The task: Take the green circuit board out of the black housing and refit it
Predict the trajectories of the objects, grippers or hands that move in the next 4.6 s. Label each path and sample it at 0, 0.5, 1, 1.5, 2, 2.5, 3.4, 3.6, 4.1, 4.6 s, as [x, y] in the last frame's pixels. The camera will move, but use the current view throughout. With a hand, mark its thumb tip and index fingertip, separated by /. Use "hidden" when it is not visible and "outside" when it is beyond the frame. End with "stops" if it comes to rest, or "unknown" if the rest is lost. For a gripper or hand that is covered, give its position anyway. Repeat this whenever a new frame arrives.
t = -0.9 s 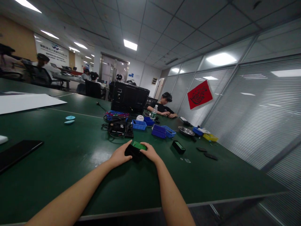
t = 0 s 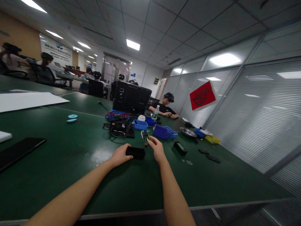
black plastic housing: [135, 153] [135, 154] [135, 152] [135, 152] [143, 146] [140, 146] [141, 145] [143, 144] [135, 145] [134, 148]
green circuit board: [146, 138] [138, 146] [136, 149] [135, 149] [144, 144] [141, 145] hidden hidden hidden hidden
left hand: [131, 157]/[131, 148] [131, 158]/[132, 148] [131, 157]/[132, 144] [129, 154]/[129, 142] stops
right hand: [148, 141]/[148, 136] [141, 149]/[139, 143] [139, 153]/[138, 146] [138, 153]/[138, 147] [145, 147]/[148, 144] [141, 151]/[144, 145] [143, 148]/[144, 141] [144, 148]/[144, 139] [137, 152]/[134, 139] [132, 157]/[132, 141]

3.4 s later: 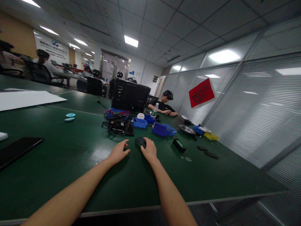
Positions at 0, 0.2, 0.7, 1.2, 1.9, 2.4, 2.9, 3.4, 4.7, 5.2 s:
black plastic housing: [141, 143] [142, 142] [134, 143] [133, 146] [135, 147] [130, 147] [130, 148] [129, 147] [80, 133] [79, 132]
left hand: [129, 150]/[128, 140] [128, 150]/[129, 141] [128, 150]/[129, 141] [128, 150]/[129, 141] [128, 150]/[129, 141] [132, 150]/[133, 140] [133, 155]/[135, 147] [132, 154]/[134, 147] [82, 135]/[71, 127] [82, 136]/[75, 132]
right hand: [142, 146]/[143, 139] [143, 146]/[144, 137] [136, 150]/[133, 137] [131, 155]/[131, 139] [143, 143]/[142, 139] [135, 147]/[136, 140] [137, 146]/[136, 142] [144, 143]/[143, 140] [146, 142]/[144, 141] [146, 141]/[144, 141]

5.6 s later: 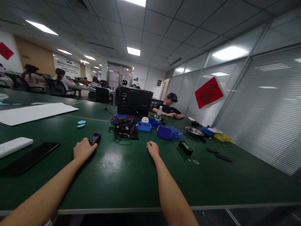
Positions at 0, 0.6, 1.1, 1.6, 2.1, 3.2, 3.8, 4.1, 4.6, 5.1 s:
black plastic housing: [95, 139] [130, 146] [137, 145] [150, 144] [157, 135] [135, 149] stops
green circuit board: hidden hidden hidden hidden [151, 145] [152, 142] [155, 143] [157, 144] stops
left hand: [97, 143]/[89, 142] [132, 151]/[127, 144] [131, 155]/[135, 151] [130, 152]/[132, 147] [130, 151]/[132, 147] [132, 152]/[134, 147] stops
right hand: [149, 145]/[147, 145] [146, 145]/[144, 145] [136, 148]/[140, 139] [148, 146]/[154, 140] [155, 138]/[161, 133] [150, 144]/[154, 140] [154, 144]/[157, 142] [155, 145]/[159, 143] [159, 144]/[159, 143] [158, 145]/[163, 144]

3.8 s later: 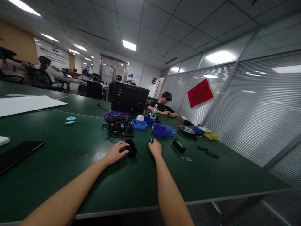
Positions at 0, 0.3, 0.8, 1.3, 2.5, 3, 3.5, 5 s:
black plastic housing: [131, 148] [131, 148] [131, 148] [131, 148] [131, 152] [133, 155] [132, 151] [132, 151]
green circuit board: [150, 141] [152, 142] [152, 143] [153, 143] [137, 144] [138, 137] [133, 143] [132, 149]
left hand: [128, 151]/[130, 146] [128, 151]/[130, 146] [127, 151]/[130, 146] [128, 151]/[130, 146] [127, 154]/[128, 143] [130, 159]/[129, 140] [128, 156]/[126, 138] [125, 152]/[126, 137]
right hand: [150, 142]/[153, 140] [150, 143]/[155, 141] [154, 142]/[154, 141] [153, 143]/[158, 142] [139, 149]/[139, 143] [141, 142]/[142, 137] [136, 148]/[135, 141] [134, 149]/[136, 143]

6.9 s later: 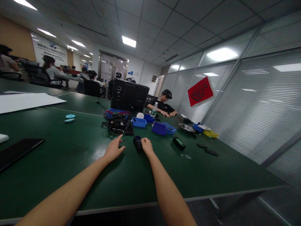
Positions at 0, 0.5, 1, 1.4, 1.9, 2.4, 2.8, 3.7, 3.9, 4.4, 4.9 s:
black plastic housing: [138, 143] [138, 145] [137, 145] [137, 145] [132, 144] [126, 143] [122, 141] [73, 135] [75, 134] [89, 138] [117, 142]
left hand: [124, 147]/[122, 135] [123, 146]/[122, 135] [122, 144]/[121, 135] [123, 145]/[123, 135] [129, 148]/[126, 137] [127, 149]/[124, 143] [123, 148]/[120, 142] [79, 136]/[66, 131] [79, 135]/[67, 133] [91, 140]/[85, 137] [118, 146]/[114, 140]
right hand: [143, 140]/[141, 141] [141, 141]/[140, 137] [139, 142]/[139, 135] [140, 142]/[139, 136] [134, 142]/[135, 137] [132, 139]/[132, 137] [139, 136]/[139, 136] [144, 140]/[143, 139] stops

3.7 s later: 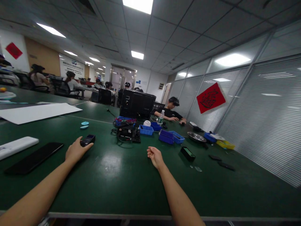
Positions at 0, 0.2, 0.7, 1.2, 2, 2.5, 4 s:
black plastic housing: [87, 141] [88, 140] [100, 144] [125, 149] [143, 152] [154, 150] [141, 154]
left hand: [92, 142]/[82, 137] [92, 141]/[82, 138] [102, 146]/[97, 143] [126, 153]/[122, 146] [136, 164]/[140, 150] [136, 160]/[138, 150] [141, 162]/[141, 160]
right hand: [151, 148]/[149, 148] [153, 147]/[151, 147] [152, 148]/[151, 147] [151, 148]/[150, 148] [140, 153]/[148, 145] [153, 154]/[159, 147] [153, 149]/[150, 148]

